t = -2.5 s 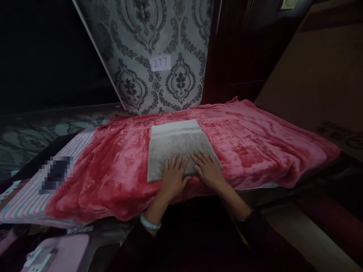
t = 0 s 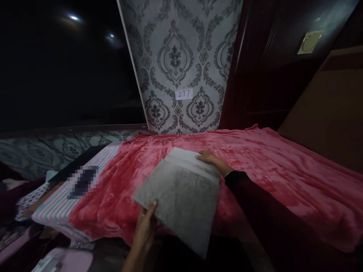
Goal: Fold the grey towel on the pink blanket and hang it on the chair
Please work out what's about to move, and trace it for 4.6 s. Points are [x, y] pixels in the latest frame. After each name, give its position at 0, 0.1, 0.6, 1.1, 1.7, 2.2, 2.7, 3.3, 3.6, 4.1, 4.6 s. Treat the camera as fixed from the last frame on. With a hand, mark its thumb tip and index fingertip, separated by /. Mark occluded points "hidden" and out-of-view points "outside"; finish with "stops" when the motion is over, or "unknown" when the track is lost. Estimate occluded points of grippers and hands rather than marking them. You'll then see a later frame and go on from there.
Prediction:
folded grey towel: [183, 193] [182, 194] [177, 175] [185, 175] stops
left hand: [158, 200]/[153, 195] [158, 201]/[152, 195] [147, 170]/[143, 161] unknown

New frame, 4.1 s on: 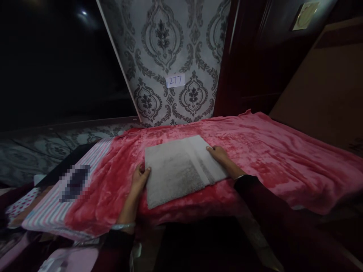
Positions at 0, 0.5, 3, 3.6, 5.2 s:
folded grey towel: [180, 166] [179, 168] [202, 163] stops
right hand: [206, 148]/[209, 152] [207, 150]/[209, 154] [211, 129]/[210, 122] [198, 147]/[198, 141] [215, 153]/[216, 146]

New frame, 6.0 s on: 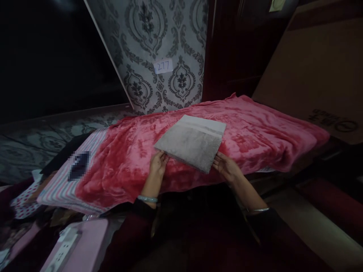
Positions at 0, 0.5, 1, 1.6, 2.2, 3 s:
folded grey towel: [193, 141] [191, 140] [192, 138] [190, 138] [190, 137] [189, 133]
left hand: [164, 152]/[161, 152] [171, 150]/[168, 150] [170, 146]/[166, 146] [167, 155]/[159, 147] [174, 153]/[180, 150] [169, 143]/[165, 138]
right hand: [214, 154]/[215, 153] [203, 158]/[203, 154] [186, 161]/[185, 147] [184, 155]/[177, 149] [184, 154]/[180, 151] [176, 153]/[172, 149]

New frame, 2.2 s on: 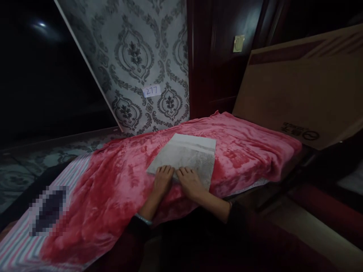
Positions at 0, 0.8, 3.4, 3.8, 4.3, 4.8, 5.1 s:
folded grey towel: [187, 159] [187, 155] [173, 167] [176, 162] stops
left hand: [171, 176]/[176, 173] [165, 166]/[160, 161] unknown
right hand: [182, 177]/[177, 174] [174, 178]/[169, 173] [195, 147]/[196, 149] [200, 149]/[201, 148] [177, 158]/[176, 148] [177, 148]/[177, 143] [178, 147]/[179, 143]

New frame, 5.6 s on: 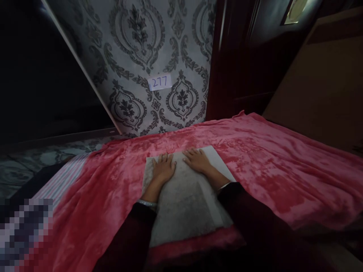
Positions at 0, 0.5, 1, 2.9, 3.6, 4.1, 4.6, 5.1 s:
folded grey towel: [185, 190] [185, 190] [185, 190] [188, 193] [191, 207] [193, 209] [193, 201] [192, 199]
left hand: [174, 163]/[171, 156] [174, 161]/[172, 155] [179, 189]/[177, 173] [152, 179]/[150, 182] unknown
right hand: [184, 160]/[183, 153] [201, 157]/[202, 148] [196, 180]/[196, 167] [222, 171]/[220, 171] [230, 185]/[231, 186] [228, 182]/[225, 179] [227, 172]/[224, 166] [197, 168]/[195, 158]

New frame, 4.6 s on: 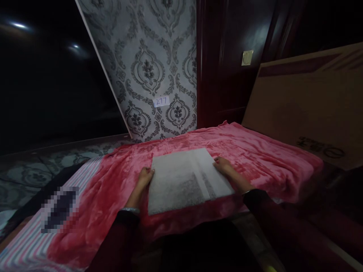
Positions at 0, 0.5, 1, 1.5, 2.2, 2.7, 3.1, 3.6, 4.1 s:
left hand: [158, 167]/[154, 166] [179, 167]/[176, 161] [180, 167]/[177, 160] [179, 168]/[173, 160] [178, 167]/[173, 160] [170, 169]/[167, 162] unknown
right hand: [211, 162]/[210, 159] [190, 161]/[189, 155] [187, 155]/[185, 149] [193, 154]/[194, 150] [187, 166]/[189, 158] [196, 170]/[197, 161] [207, 182]/[206, 171] [222, 172]/[222, 171] [219, 173]/[223, 172]

